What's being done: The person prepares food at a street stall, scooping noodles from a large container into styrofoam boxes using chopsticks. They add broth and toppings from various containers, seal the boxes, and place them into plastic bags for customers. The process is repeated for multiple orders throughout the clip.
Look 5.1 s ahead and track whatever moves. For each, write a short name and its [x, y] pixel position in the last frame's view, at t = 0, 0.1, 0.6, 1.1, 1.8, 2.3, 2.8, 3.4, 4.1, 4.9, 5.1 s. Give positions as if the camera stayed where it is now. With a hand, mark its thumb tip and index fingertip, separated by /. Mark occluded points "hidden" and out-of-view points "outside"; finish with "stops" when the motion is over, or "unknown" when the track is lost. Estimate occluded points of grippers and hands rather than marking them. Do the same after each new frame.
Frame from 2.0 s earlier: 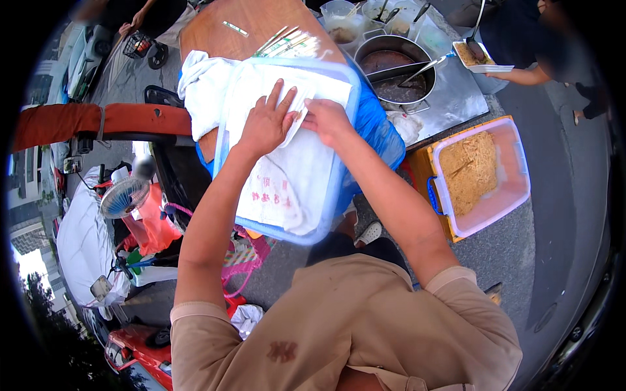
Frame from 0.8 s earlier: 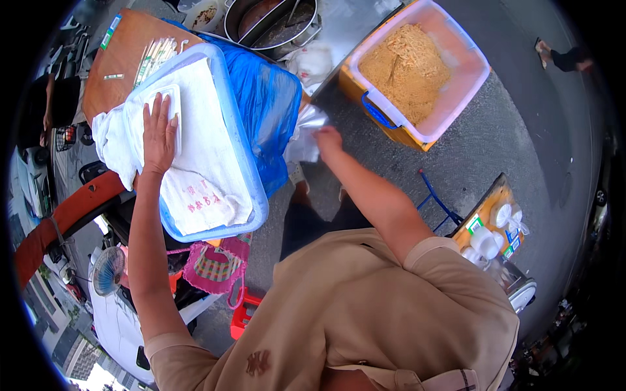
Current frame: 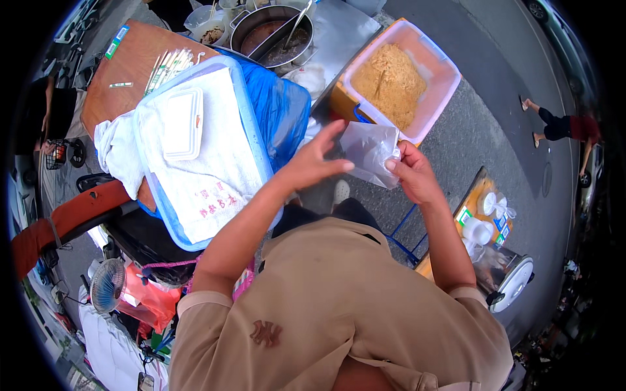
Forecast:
white foam takeaway box: [182, 124] [182, 124] [182, 124] [182, 124] [185, 125] [198, 152] [179, 127] stops
clear plastic bag: [370, 153] [379, 156] [390, 163] [297, 181] [157, 209] [159, 131] [166, 129] [154, 147] [140, 146] [158, 134] [155, 136]
left hand: [350, 161]/[344, 125] [370, 156]/[371, 133] [391, 150]/[385, 143] [295, 166]/[286, 146] [136, 226]/[136, 220] [141, 152]/[146, 147] [157, 149]/[158, 143] [172, 165]/[166, 156] [139, 152]/[136, 145] [151, 146]/[150, 142] [150, 149]/[150, 144]
right hand: [389, 161]/[395, 158] [397, 164]/[403, 161] [392, 156]/[396, 160] [298, 161]/[289, 138] [188, 101]/[201, 94] [212, 118]/[219, 111] [190, 111]/[208, 97] [150, 83]/[150, 86] [176, 96]/[181, 93] [191, 68]/[198, 70] [185, 67]/[193, 66]

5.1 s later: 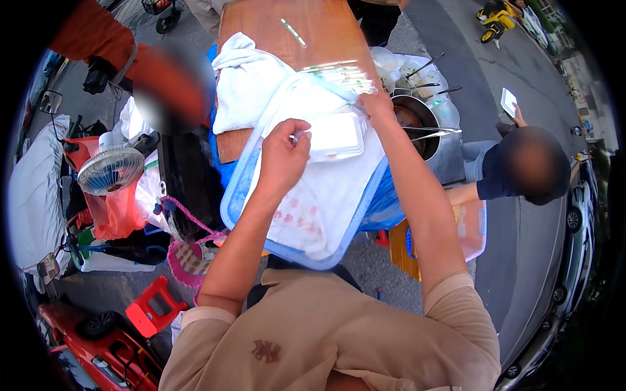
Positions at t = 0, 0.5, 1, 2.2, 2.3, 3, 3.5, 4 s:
left hand: [308, 134]/[307, 128] [303, 136]/[304, 130] [304, 128]/[305, 112] [342, 128]/[349, 114] [341, 123]/[350, 111] [344, 98]/[355, 96] [341, 89]/[351, 109] [336, 97]/[338, 91]
right hand: [357, 91]/[362, 98] [353, 95]/[356, 94] [362, 125]/[367, 129] [357, 137]/[363, 125] [357, 130]/[356, 117] [340, 121]/[328, 132] [345, 139]/[341, 136] [356, 148]/[353, 146]

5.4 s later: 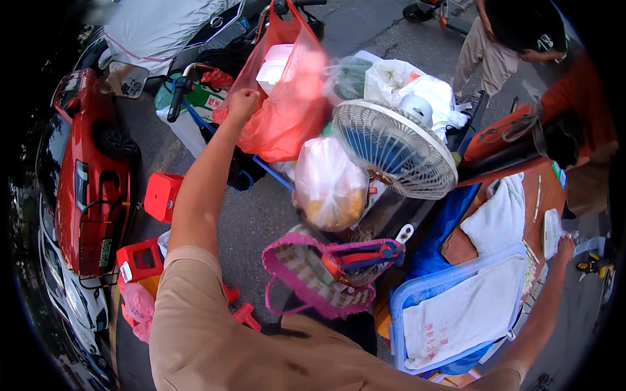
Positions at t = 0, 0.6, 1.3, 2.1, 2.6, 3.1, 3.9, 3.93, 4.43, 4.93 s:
white foam takeaway box: hidden hidden hidden [433, 359] [442, 351] [466, 359] [460, 367] stops
long wooden chopsticks: hidden hidden [440, 369] [423, 384] [450, 365] [430, 370] outside outside outside outside
portion of noodles: hidden hidden hidden hidden hidden hidden [461, 389] [462, 388] [456, 370] [455, 375]
left hand: [258, 93]/[257, 97] [236, 70]/[231, 69] [287, 60]/[284, 37] [437, 360]/[441, 349] [451, 353]/[445, 339] [473, 361]/[465, 353] [470, 364]/[459, 360] stops
right hand: [566, 229]/[563, 230] [527, 322]/[526, 323] [438, 371]/[441, 380] [426, 383]/[420, 383] [450, 360]/[449, 359] [434, 365]/[434, 362] outside outside outside outside

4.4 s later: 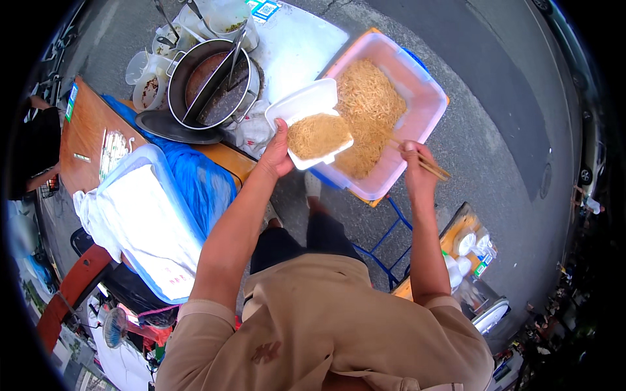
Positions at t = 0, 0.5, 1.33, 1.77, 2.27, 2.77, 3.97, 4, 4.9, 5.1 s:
white foam takeaway box: [311, 125] [316, 125] [310, 125] [288, 165] [187, 218] [154, 246] [367, 145] [367, 144] hidden hidden
long wooden chopsticks: [421, 160] [356, 201] [436, 146] [362, 129] [354, 140] [354, 140] hidden hidden hidden hidden
translucent blue bin lid: [149, 221] [149, 221] [149, 221] [149, 221] [149, 221] [166, 227] [369, 113] stops
white towel with red lettering: [145, 227] [145, 227] [145, 227] [145, 227] [145, 227] [160, 232] [374, 109] [373, 109] [377, 114] [377, 114]
clear plastic bag: hidden hidden hidden hidden hidden hidden hidden hidden [269, 181] [276, 193]
left hand: [278, 118]/[311, 119] [278, 125]/[313, 121] [250, 119]/[308, 116] [263, 173]/[267, 145] [176, 244]/[167, 211] [147, 266]/[141, 242] [359, 142]/[352, 122] [359, 141]/[353, 122] [287, 242]/[285, 235] [266, 254]/[265, 249]
right hand: [408, 145]/[403, 144] [342, 184]/[342, 175] [443, 136]/[431, 136] [356, 131]/[365, 121] [205, 214]/[205, 210] [203, 234]/[216, 219] [382, 173]/[381, 168] [382, 174]/[382, 172] [268, 186]/[266, 184] [274, 184]/[277, 184]

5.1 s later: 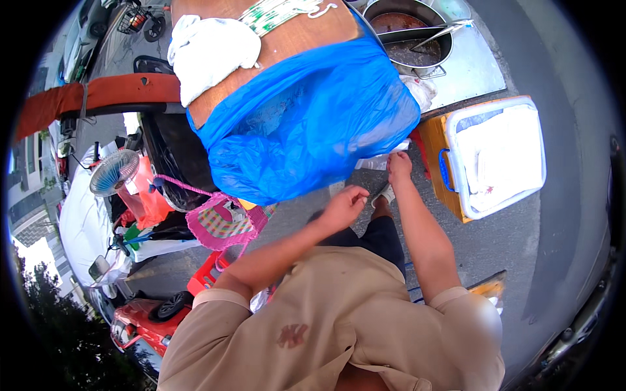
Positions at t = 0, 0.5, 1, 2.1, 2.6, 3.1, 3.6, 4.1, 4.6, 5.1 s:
clear plastic bag: [385, 156] [331, 190] [374, 199] [417, 215] [449, 187] [505, 141] [477, 160] [482, 162] [498, 170] [493, 159]
left hand: [366, 199]/[367, 194] [316, 196]/[317, 190] [362, 199]/[367, 179] [427, 189]/[426, 187] [433, 148]/[435, 149] [495, 104]/[496, 107] [477, 128]/[477, 132] [482, 145]/[487, 139] [489, 148]/[489, 142] [314, 16]/[315, 7]
right hand: [390, 148]/[392, 150] [341, 173]/[339, 172] [389, 206]/[393, 209] [422, 242]/[436, 241] [479, 204]/[474, 198] [495, 167]/[496, 170] [508, 179]/[503, 176] [498, 167]/[495, 166] [518, 186]/[515, 184] [520, 177]/[520, 177]

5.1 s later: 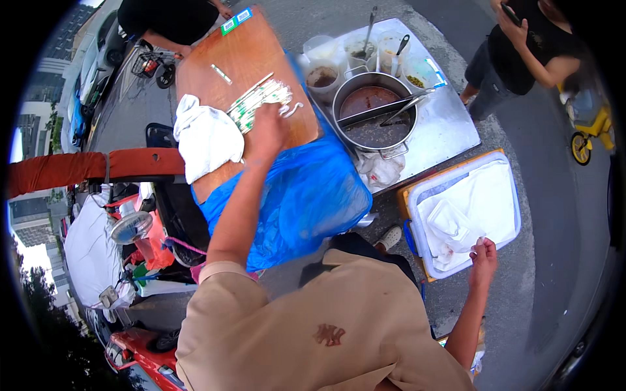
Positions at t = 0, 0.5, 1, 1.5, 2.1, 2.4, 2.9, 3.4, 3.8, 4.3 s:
clear plastic bag: [453, 227] [453, 225] [454, 238] [460, 251] [466, 256] [456, 250] [452, 241] [451, 241] [445, 238] [451, 242]
wrapped disposable chopsticks: hidden [238, 96] [438, 204] hidden hidden hidden hidden hidden hidden hidden
left hand: [286, 118]/[286, 108] [233, 121]/[226, 120] [447, 216]/[452, 213] [445, 229]/[456, 223] [466, 243]/[468, 238] [469, 235]/[470, 232] [468, 221]/[470, 218] [461, 221]/[461, 219] [439, 215]/[441, 207] [448, 228]/[450, 221]
right hand: [480, 240]/[480, 240] [478, 235]/[478, 236] [481, 238]/[479, 239] [481, 248]/[479, 248] [477, 249]/[481, 239] [465, 229]/[464, 225] [457, 231]/[451, 234] [463, 230]/[466, 230] [455, 243]/[459, 245] [466, 236]/[466, 239]

